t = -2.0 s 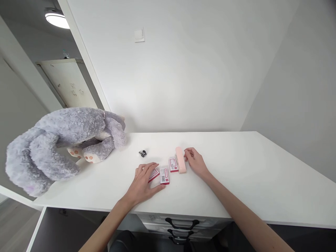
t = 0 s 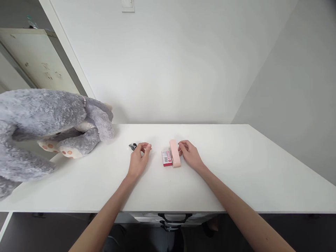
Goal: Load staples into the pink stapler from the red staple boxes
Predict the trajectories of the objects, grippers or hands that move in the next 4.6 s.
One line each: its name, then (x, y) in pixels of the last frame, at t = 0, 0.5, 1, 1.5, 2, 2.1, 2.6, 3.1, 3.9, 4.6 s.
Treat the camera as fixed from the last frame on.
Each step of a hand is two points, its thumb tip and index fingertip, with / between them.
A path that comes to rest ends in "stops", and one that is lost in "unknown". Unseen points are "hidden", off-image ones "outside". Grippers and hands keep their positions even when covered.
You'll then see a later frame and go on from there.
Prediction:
red and white staple box: (153, 158) (150, 156) (153, 158) (155, 157) (156, 156) (154, 153) (164, 155) (166, 155) (165, 156) (167, 159)
left hand: (150, 145)/(150, 147) (146, 153)/(147, 147) (151, 155)/(150, 151) (157, 161)/(155, 151) (156, 164)/(154, 149) (157, 160)/(152, 147) (165, 163)/(161, 147) (167, 166)/(161, 147) (162, 162)/(162, 154) (165, 168)/(163, 157)

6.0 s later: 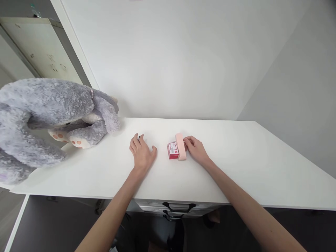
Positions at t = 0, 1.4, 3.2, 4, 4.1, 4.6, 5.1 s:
pink stapler: (181, 147) (181, 147) (197, 143) (232, 141) stops
small black staple remover: (139, 138) (172, 142) hidden (220, 138) stops
left hand: (153, 146)/(145, 136) (157, 149)/(159, 137) (153, 147)/(153, 138) (154, 146)/(154, 139) stops
right hand: (185, 139)/(183, 143) (186, 137)/(185, 139) (176, 155)/(171, 146) (210, 155)/(205, 147) (210, 155)/(205, 147) (188, 155)/(187, 146) (180, 151)/(181, 142)

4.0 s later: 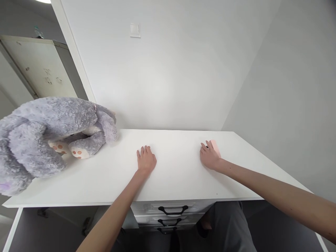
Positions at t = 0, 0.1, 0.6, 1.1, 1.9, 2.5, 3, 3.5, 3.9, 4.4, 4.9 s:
left hand: (151, 155)/(151, 148) (151, 155)/(151, 148) (151, 154)/(151, 149) (152, 154)/(152, 150) (153, 153)/(153, 149) (154, 153)/(153, 149) (155, 154)/(155, 150) (155, 154)/(155, 149) stops
right hand: (200, 161)/(196, 155) (200, 161)/(196, 155) (181, 162)/(180, 154) (174, 158)/(175, 151) (174, 156)/(174, 150) (174, 157)/(174, 151) stops

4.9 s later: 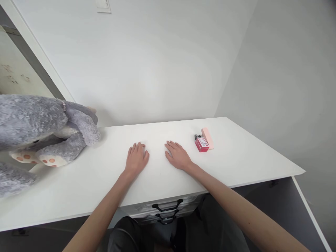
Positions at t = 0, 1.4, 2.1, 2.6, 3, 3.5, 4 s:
pink stapler: (207, 138) (207, 138) (205, 137) (203, 138) (194, 138) (174, 141) (163, 147)
red and white staple box: (202, 149) (202, 149) (202, 149) (199, 151) (191, 152) (172, 158) hidden
red and white staple box: (202, 146) (202, 146) (202, 146) (200, 148) (191, 149) (173, 154) hidden
red and white staple box: (203, 142) (203, 142) (203, 142) (200, 144) (192, 145) (173, 150) (158, 153)
small black staple remover: (197, 137) (197, 137) (197, 137) (194, 138) (186, 139) (167, 143) (156, 147)
left hand: (146, 152)/(145, 147) (145, 152)/(145, 147) (145, 152)/(145, 148) (145, 152)/(145, 148) (145, 153)/(145, 148) (147, 153)/(148, 146) (161, 160)/(153, 145)
right hand: (167, 152)/(165, 145) (168, 154)/(164, 148) (208, 131)/(210, 127) (207, 134)/(209, 132) (197, 135)/(199, 133) (178, 139)/(178, 136) (171, 142)/(169, 138)

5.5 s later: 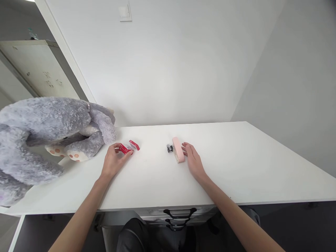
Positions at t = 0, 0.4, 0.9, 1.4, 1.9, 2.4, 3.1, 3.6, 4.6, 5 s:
red and white staple box: (122, 150) (123, 153) (122, 155) (121, 158) (119, 160) stops
red and white staple box: (126, 148) (132, 148) (135, 150) (136, 149) (126, 154) stops
small black staple remover: (170, 148) (170, 148) (170, 148) (170, 148) (170, 148) (167, 146) (139, 141) (138, 141) stops
left hand: (132, 151)/(121, 145) (128, 151)/(118, 145) (140, 151)/(140, 142) (141, 152)/(141, 143) (158, 154)/(159, 143) (167, 154)/(167, 141) (148, 146)/(136, 139) (150, 149)/(146, 137) (168, 155)/(169, 152) (169, 157)/(170, 154)
right hand: (188, 146)/(183, 143) (188, 146)/(182, 143) (187, 146)/(181, 144) (187, 146)/(181, 145) (186, 146)/(181, 146) (186, 146)/(181, 146) (185, 149)/(181, 146) (179, 151)/(180, 145) (178, 157)/(176, 151) (175, 155)/(175, 151)

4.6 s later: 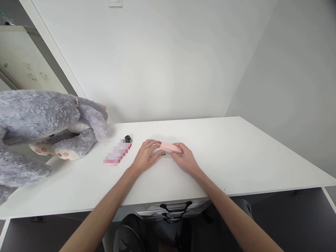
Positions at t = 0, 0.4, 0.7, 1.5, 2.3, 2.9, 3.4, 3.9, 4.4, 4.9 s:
left hand: (163, 151)/(165, 148) (164, 153)/(165, 150) (164, 153)/(165, 151) (166, 156)/(167, 155) (169, 159)/(166, 157) (170, 159)/(169, 157) (170, 159)/(168, 156) (162, 161)/(167, 159) (164, 159)/(166, 159) (163, 154)/(163, 155)

